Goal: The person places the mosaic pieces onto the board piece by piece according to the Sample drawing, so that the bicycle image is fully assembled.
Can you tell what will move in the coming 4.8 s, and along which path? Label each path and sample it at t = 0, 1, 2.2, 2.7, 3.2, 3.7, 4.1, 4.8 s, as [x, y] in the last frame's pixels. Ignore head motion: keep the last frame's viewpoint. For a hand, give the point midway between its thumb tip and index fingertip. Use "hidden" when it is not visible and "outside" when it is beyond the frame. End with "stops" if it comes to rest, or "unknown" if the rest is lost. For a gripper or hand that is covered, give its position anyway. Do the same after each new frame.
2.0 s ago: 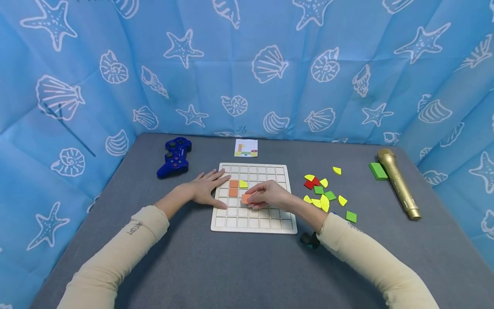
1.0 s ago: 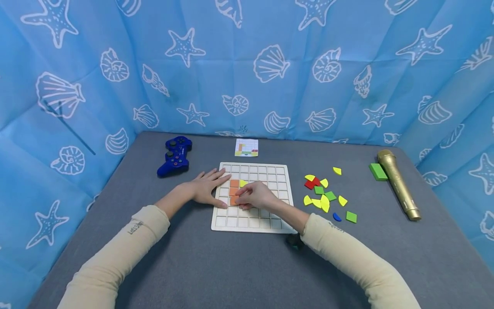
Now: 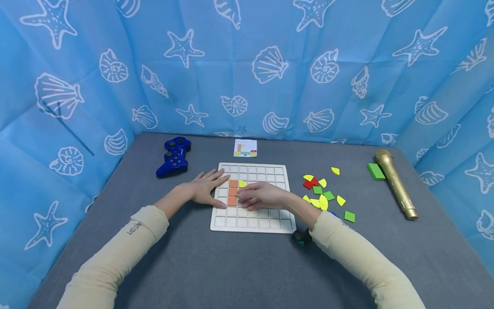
yellow quarter-circle tile: [324, 206] [324, 206] [324, 206] [322, 210] [321, 208] [323, 204] [318, 197] [290, 197]
right hand: [245, 195] [305, 176] [334, 195] [325, 200] [321, 206] [322, 204] [319, 197] [294, 195]

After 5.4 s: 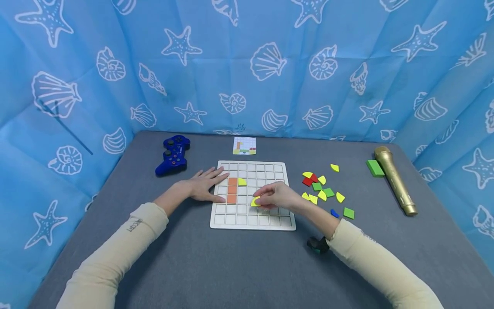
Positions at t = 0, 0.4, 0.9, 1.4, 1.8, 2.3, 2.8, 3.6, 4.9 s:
yellow quarter-circle tile: [255, 202] [235, 206] [223, 206] stops
right hand: [260, 200] [240, 204] [227, 205] [226, 206] [227, 205] [227, 202] [224, 195] [226, 191] [314, 177]

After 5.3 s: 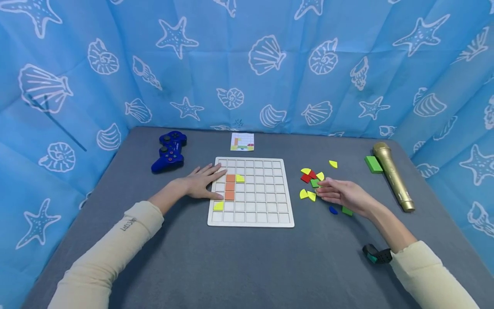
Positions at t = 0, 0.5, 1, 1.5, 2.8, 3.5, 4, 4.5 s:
yellow quarter-circle tile: [312, 196] [312, 196] [312, 196] [311, 197] [304, 191] [261, 198] [235, 207] [220, 214]
right hand: [326, 181] [325, 183] [317, 188] [312, 195] [304, 192] [266, 198] [241, 207] [226, 214]

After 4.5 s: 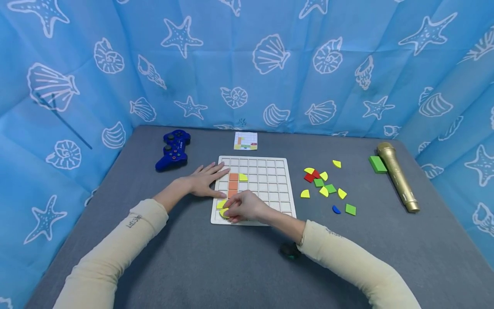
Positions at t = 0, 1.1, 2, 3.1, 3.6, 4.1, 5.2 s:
right hand: [229, 213] [228, 208] [225, 208] [261, 189] [297, 173] [303, 173] [308, 195]

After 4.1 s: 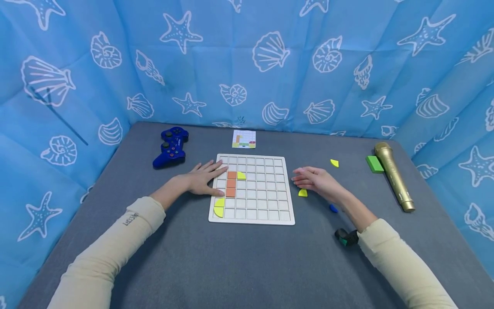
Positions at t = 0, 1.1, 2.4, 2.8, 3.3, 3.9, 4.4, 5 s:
yellow quarter-circle tile: [303, 193] [304, 193] [279, 191] [256, 195] [239, 199] [232, 201] stops
right hand: [302, 171] [306, 193] [283, 190] [260, 193] [243, 198] [236, 201] stops

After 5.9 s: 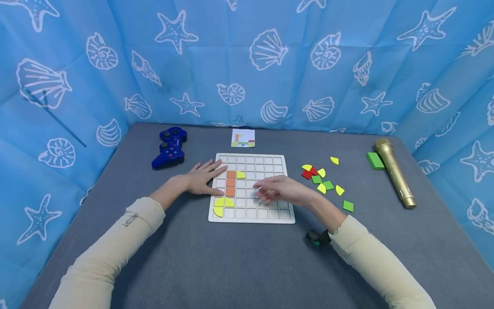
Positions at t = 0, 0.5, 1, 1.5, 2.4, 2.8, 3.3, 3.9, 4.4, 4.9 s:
yellow quarter-circle tile: [340, 191] [340, 191] [340, 191] [340, 191] [340, 189] [340, 188] [328, 180] [281, 197] [250, 207] [232, 211]
right hand: [262, 186] [296, 175] [332, 167] [350, 171] [341, 187] [340, 186] [327, 178] [286, 195] [255, 205] [238, 209]

